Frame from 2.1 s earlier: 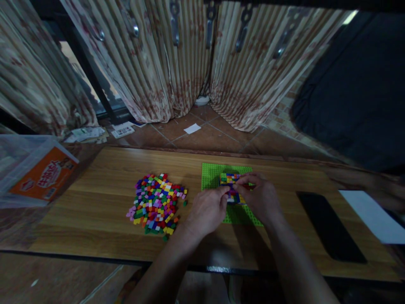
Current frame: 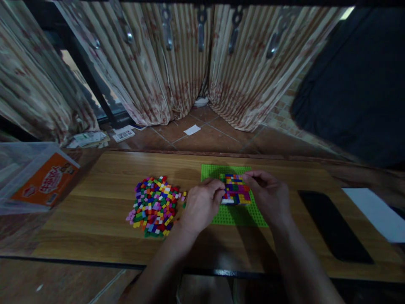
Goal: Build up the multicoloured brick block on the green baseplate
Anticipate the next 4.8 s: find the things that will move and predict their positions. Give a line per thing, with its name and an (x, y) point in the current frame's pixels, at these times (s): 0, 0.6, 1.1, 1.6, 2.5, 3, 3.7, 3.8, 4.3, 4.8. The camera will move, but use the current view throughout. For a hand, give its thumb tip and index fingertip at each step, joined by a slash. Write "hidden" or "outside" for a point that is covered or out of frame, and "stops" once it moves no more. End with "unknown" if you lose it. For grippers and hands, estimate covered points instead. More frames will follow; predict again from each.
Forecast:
small green brick: (184, 204) (184, 204) (184, 204) (184, 204) (184, 204) (184, 204) (183, 206) (183, 206) (217, 182) (200, 197)
left hand: (222, 191)/(225, 192) (229, 189)/(232, 190) (224, 189)/(230, 184) (224, 189)/(230, 182) (203, 177)/(206, 168) (166, 166)/(164, 160) (164, 169)/(165, 163) (168, 170)/(169, 164) (197, 181)/(204, 178) (182, 174)/(188, 172)
right hand: (243, 175)/(243, 177) (247, 175)/(246, 178) (235, 183)/(238, 172) (233, 184)/(236, 173) (253, 171)/(256, 166) (195, 208)/(188, 208) (185, 208)/(180, 207) (185, 208)/(180, 208) (219, 182)/(215, 183) (203, 197)/(198, 200)

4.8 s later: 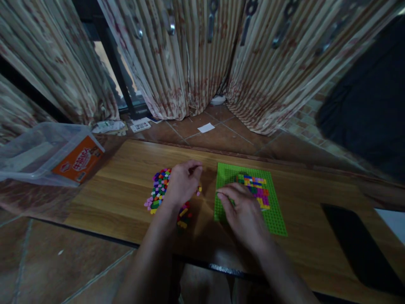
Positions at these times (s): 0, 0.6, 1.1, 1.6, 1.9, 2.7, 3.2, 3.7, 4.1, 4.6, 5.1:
small green brick: (217, 193) (246, 179) (243, 181) hidden hidden hidden hidden hidden hidden hidden hidden
left hand: (202, 168)/(207, 167) (224, 185)/(232, 181) (236, 191)/(243, 184) (236, 191)/(242, 184) (236, 191)/(244, 186) (232, 186)/(239, 182) (180, 162)/(184, 157) (177, 161)/(182, 157) (184, 163)/(189, 160) (208, 173)/(214, 170) (229, 185)/(235, 184)
right hand: (221, 193)/(216, 196) (249, 178)/(245, 179) (247, 180)/(243, 181) (251, 179)/(251, 175) (248, 180)/(249, 177) (254, 178)/(253, 175) (202, 202)/(194, 202) (192, 202)/(186, 203) (194, 206)/(190, 206) (226, 187)/(222, 186) (249, 181)/(243, 179)

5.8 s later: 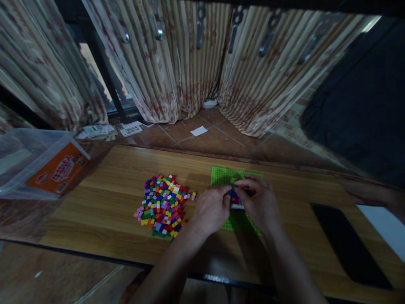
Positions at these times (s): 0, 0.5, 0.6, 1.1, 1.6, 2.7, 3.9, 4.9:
left hand: (229, 196)/(235, 189) (229, 196)/(235, 193) (229, 196)/(235, 194) (229, 196)/(234, 196) (210, 182)/(215, 175) (170, 167)/(173, 161) (231, 196)/(239, 192) (231, 197)/(237, 196)
right hand: (238, 187)/(236, 184) (240, 185)/(236, 181) (240, 184)/(236, 183) (240, 184)/(235, 183) (259, 176)/(254, 173) (183, 218)/(175, 220) (240, 190)/(236, 188) (243, 187)/(241, 182)

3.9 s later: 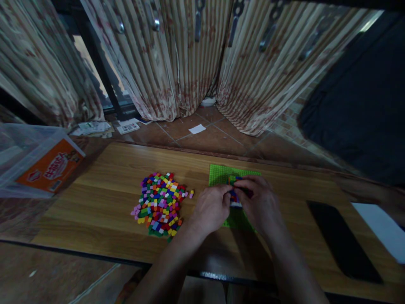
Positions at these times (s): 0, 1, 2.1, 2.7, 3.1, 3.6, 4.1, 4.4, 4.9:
small red brick: hidden hidden hidden (179, 211) (182, 207) (235, 184) (230, 188) (232, 189) hidden
left hand: (229, 194)/(237, 190) (229, 195)/(235, 194) (181, 166)/(185, 161) (168, 164)/(173, 159) (175, 166)/(180, 162) (215, 185)/(221, 181) (226, 194)/(234, 195) stops
right hand: (238, 188)/(234, 186) (241, 185)/(239, 180) (229, 188)/(225, 184) (181, 213)/(176, 212) (185, 208)/(180, 209) (237, 185)/(234, 184) (235, 187)/(230, 189) (237, 187)/(234, 185) (238, 185)/(235, 186)

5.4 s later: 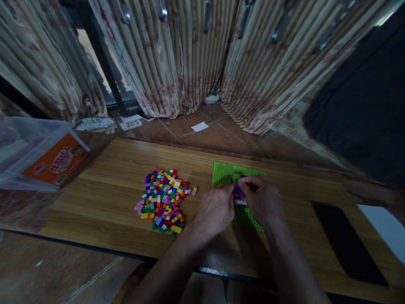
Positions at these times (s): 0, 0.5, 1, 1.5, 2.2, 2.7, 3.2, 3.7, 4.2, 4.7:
small pink brick: (190, 191) (190, 191) (190, 191) (190, 191) (186, 190) (241, 187) (239, 188) hidden hidden hidden
left hand: (231, 194)/(237, 195) (231, 196)/(236, 196) (204, 174)/(208, 165) (159, 157)/(161, 151) (168, 162)/(171, 155) (218, 187)/(223, 181) (233, 195)/(238, 190) stops
right hand: (242, 182)/(238, 185) (243, 183)/(238, 186) (249, 175)/(248, 175) (194, 188)/(186, 184) (188, 190)/(187, 191) (242, 189)/(241, 189) (240, 187)/(240, 188) (247, 185)/(247, 176) (244, 186)/(243, 177) (242, 186)/(242, 177)

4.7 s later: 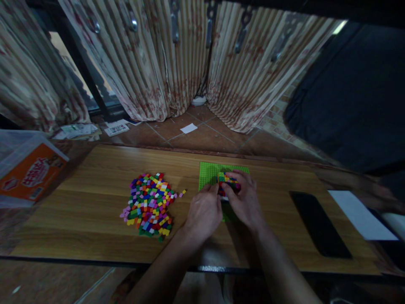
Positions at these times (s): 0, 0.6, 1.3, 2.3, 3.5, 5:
left hand: (218, 196)/(222, 189) (218, 196)/(222, 189) (220, 178)/(217, 170) (225, 184)/(223, 179) (162, 255)/(161, 242) (173, 224)/(172, 219)
right hand: (225, 184)/(225, 175) (225, 183)/(225, 175) (247, 174)/(240, 172) (241, 186)/(234, 181) (230, 199)/(230, 184) (236, 202)/(235, 183)

